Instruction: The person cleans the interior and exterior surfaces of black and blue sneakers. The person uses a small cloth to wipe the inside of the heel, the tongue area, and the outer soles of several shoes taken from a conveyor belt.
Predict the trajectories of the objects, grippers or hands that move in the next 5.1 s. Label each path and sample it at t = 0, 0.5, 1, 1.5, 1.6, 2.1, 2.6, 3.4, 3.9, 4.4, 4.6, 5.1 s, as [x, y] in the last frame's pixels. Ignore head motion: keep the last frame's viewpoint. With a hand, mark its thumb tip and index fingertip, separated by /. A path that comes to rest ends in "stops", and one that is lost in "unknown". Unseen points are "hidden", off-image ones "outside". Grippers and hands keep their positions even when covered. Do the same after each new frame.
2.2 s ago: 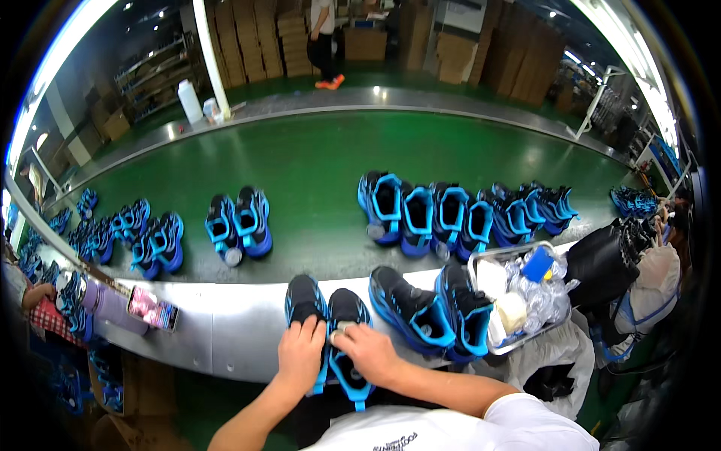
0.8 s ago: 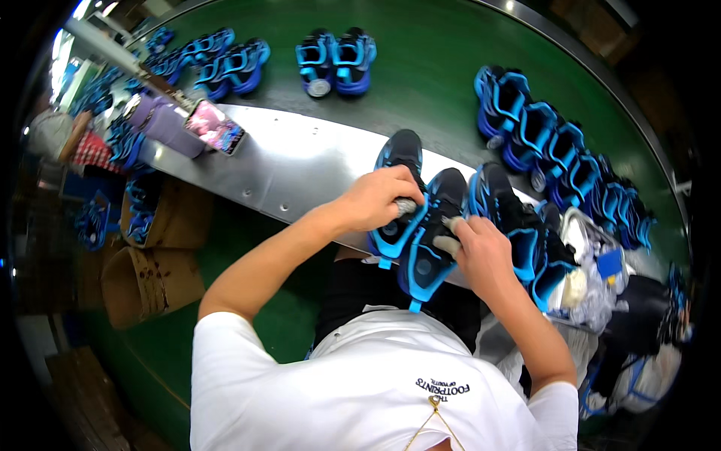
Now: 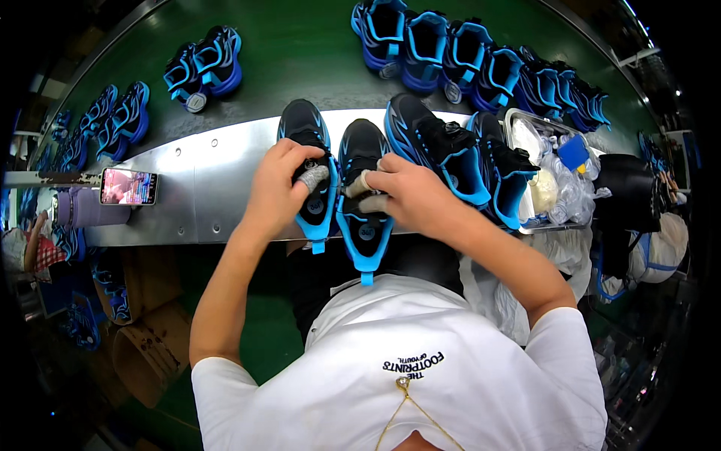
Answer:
black and blue sneaker: [364, 194] [366, 191] [368, 190] [371, 192] [369, 192] [370, 190] [374, 191] [373, 193] [375, 189] [376, 191] [371, 192] [382, 197]
left hand: [302, 175]/[315, 151] [373, 234]/[385, 225] [376, 237]/[388, 218] [379, 232]/[391, 219] [379, 232]/[391, 220] [378, 233]/[392, 220] [375, 229]/[389, 217] [370, 231]/[385, 219] [373, 225]/[385, 219] [383, 228]/[396, 221] [384, 224]/[395, 218] [321, 179]/[323, 160]
right hand: [365, 211]/[360, 192] [376, 214]/[372, 197] [376, 208]/[367, 183] [377, 209]/[368, 186] [378, 208]/[371, 183] [374, 213]/[364, 189] [375, 209]/[365, 202] [374, 197]/[364, 189] [371, 212]/[364, 199] [385, 207]/[368, 186] [375, 212]/[366, 192] [290, 133]/[290, 109]

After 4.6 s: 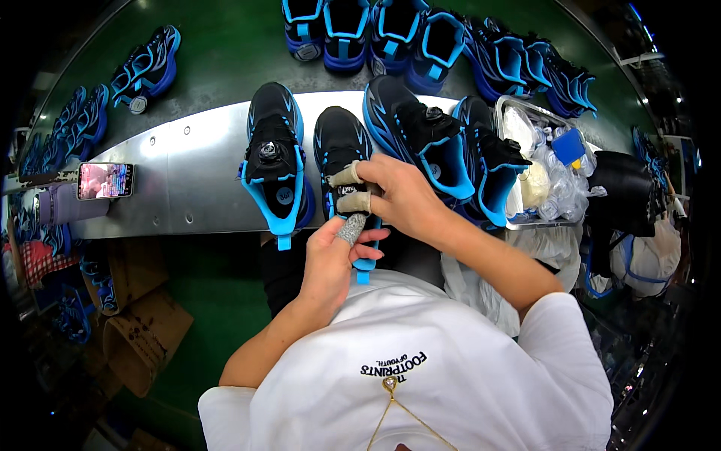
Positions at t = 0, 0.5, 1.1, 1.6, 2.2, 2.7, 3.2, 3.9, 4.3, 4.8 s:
black and blue sneaker: [275, 159] [287, 162] [287, 162] [293, 161] [284, 157] [274, 163] [262, 163] [246, 123] outside outside
black and blue sneaker: [346, 185] [357, 191] [357, 191] [357, 191] [357, 191] [357, 191] [357, 191] [296, 181] [370, 20] [359, 19]
black and blue sneaker: [303, 25] [303, 25] [303, 25] [303, 25] [303, 25] [303, 25] [303, 25] [303, 25] [303, 25] [233, 35]
black and blue sneaker: [345, 33] [345, 33] [345, 33] [345, 33] [345, 33] [345, 33] [345, 33] [345, 33] [345, 33] [275, 34]
black and blue sneaker: [393, 35] [393, 35] [393, 35] [393, 35] [393, 35] [393, 35] [393, 35] [402, 17] [446, 12] [436, 6]
black and blue sneaker: [435, 51] [435, 51] [435, 51] [435, 51] [435, 51] [435, 51] [435, 51] [452, 39] [488, 34] [479, 34]
left hand: [358, 220]/[371, 214] [290, 171]/[293, 150] [290, 163]/[290, 135] [273, 167]/[275, 149] [278, 188]/[299, 179] [278, 195]/[297, 183] [267, 199]/[286, 184] [244, 196]/[257, 137] [353, 14]/outside [232, 54]/[230, 45]
right hand: [348, 209]/[339, 187] [261, 118]/[262, 90] [261, 124]/[254, 99] [271, 111]/[261, 92] [296, 180]/[274, 162] [287, 172]/[270, 157] [263, 179]/[258, 159] [412, 59]/[423, 40] [475, 50]/[478, 33] [260, 72]/[254, 57]

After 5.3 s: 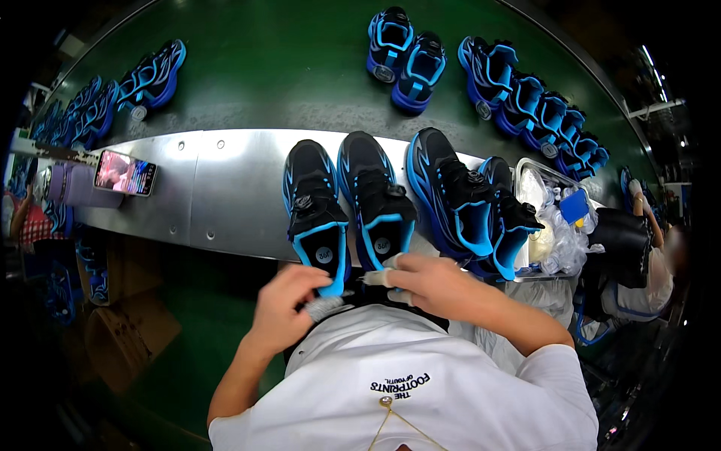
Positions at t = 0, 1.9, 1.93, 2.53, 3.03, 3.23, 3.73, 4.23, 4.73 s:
black and blue sneaker: [315, 214] [322, 238] [323, 236] [322, 241] [318, 235] stops
black and blue sneaker: [375, 205] [379, 228] [381, 225] [378, 232] [376, 230] [382, 234] stops
left hand: [325, 300]/[320, 277] [337, 248]/[348, 228] [340, 248]/[351, 229] [334, 247]/[339, 218] [387, 296]/[397, 278] [315, 258]/[314, 234] [377, 272]/[391, 261] [379, 269]/[393, 257] [386, 275]/[398, 260]
right hand: [399, 299]/[378, 276] [398, 242]/[380, 216] [400, 239]/[383, 212] [399, 252]/[383, 227] [391, 245]/[379, 218] [389, 253]/[381, 230] [395, 260]/[386, 237] [393, 250]/[380, 224] [392, 249]/[382, 226]

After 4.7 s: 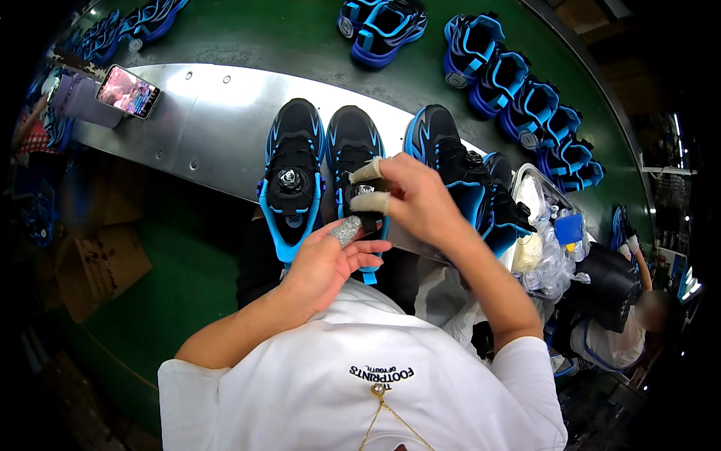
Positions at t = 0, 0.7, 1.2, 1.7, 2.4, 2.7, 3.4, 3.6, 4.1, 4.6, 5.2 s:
black and blue sneaker: [292, 176] [292, 176] [292, 176] [292, 176] [288, 168] [309, 181] [316, 176] [319, 177] [317, 180] [318, 180] [317, 165]
black and blue sneaker: [357, 186] [357, 189] [360, 188] [361, 189] [379, 202] [379, 202] [379, 202] [379, 202] [379, 202] [379, 202] [374, 195]
black and blue sneaker: [471, 47] [471, 47] [471, 47] [471, 47] [471, 47] [471, 47] [471, 47] [471, 47] [471, 47] [471, 47] [445, 16]
black and blue sneaker: [498, 81] [498, 81] [498, 81] [498, 81] [498, 81] [498, 81] [498, 81] [498, 81] [498, 81] [498, 81] [484, 41]
left hand: [350, 234]/[368, 222] [352, 224]/[370, 217] [356, 227]/[372, 217] [356, 233]/[373, 220] [328, 196]/[327, 167] [311, 197]/[317, 165] [308, 188]/[334, 155] [319, 180]/[324, 149] [323, 198]/[329, 156] [323, 193]/[326, 174] [353, 269]/[368, 245]
right hand: [362, 205]/[357, 178] [367, 226]/[350, 197] [370, 211]/[365, 182] [374, 216]/[361, 179] [376, 165]/[348, 138] [286, 123]/[285, 106] [304, 86]/[309, 88] [306, 89]/[310, 88] [306, 90]/[306, 88] [303, 90]/[305, 90] [400, 41]/[424, 37]

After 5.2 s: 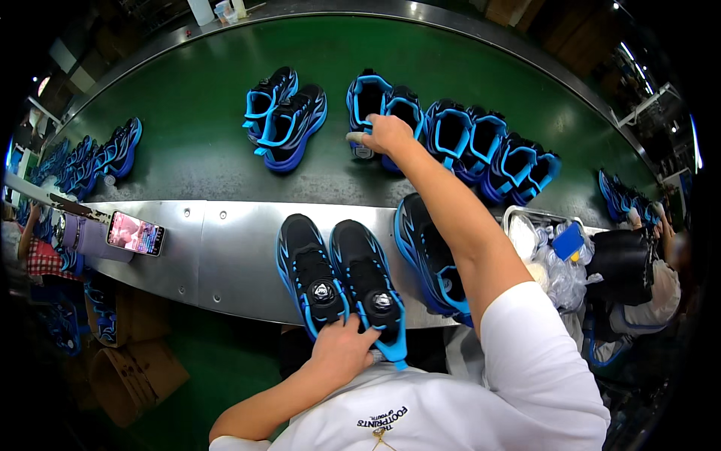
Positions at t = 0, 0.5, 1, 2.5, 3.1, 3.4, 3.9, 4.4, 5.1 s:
black and blue sneaker: [312, 276] [309, 121] [235, 122] stops
black and blue sneaker: [370, 288] [341, 142] [268, 122] stops
black and blue sneaker: [367, 110] [442, 110] [317, 188] [304, 287] stops
black and blue sneaker: [402, 126] [477, 141] [393, 193] [359, 301] stops
left hand: [366, 357]/[375, 333] [320, 172]/[317, 151] [332, 242]/[289, 189] [325, 309]/[332, 293] [322, 294]/[330, 285] [320, 299]/[333, 287] [317, 298]/[332, 283] [319, 302]/[326, 283] [343, 357]/[361, 340]
right hand: [348, 138]/[370, 123] [445, 136]/[462, 127] [373, 257]/[369, 231] [376, 324]/[366, 316] [380, 305]/[361, 294] [380, 313]/[366, 294] [377, 321]/[362, 301] [378, 326]/[366, 302] [377, 327]/[360, 299]

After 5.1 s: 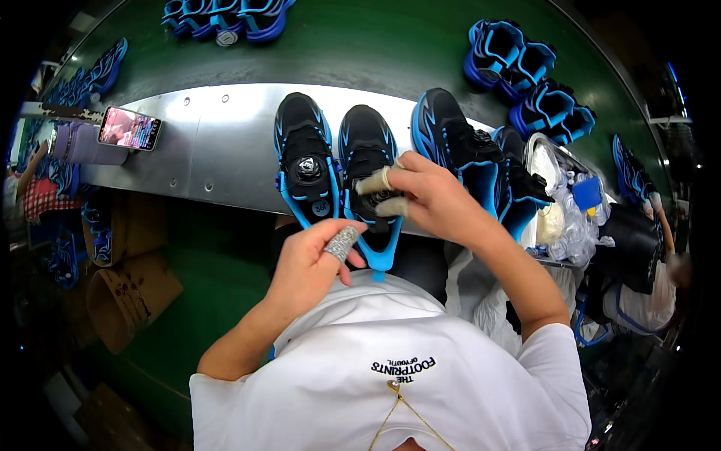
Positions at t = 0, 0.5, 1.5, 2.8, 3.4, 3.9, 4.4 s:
left hand: [340, 252]/[363, 235] [324, 221]/[339, 213] [372, 226]/[383, 218] [377, 239]/[391, 218] [380, 233]/[392, 218] [369, 217]/[391, 220] [361, 239]/[362, 197]
right hand: [383, 220]/[368, 184] [384, 218]/[374, 183] [367, 150]/[356, 135] [378, 212]/[368, 193] [386, 215]/[374, 182] [341, 110]/[346, 80] [335, 121]/[335, 111]

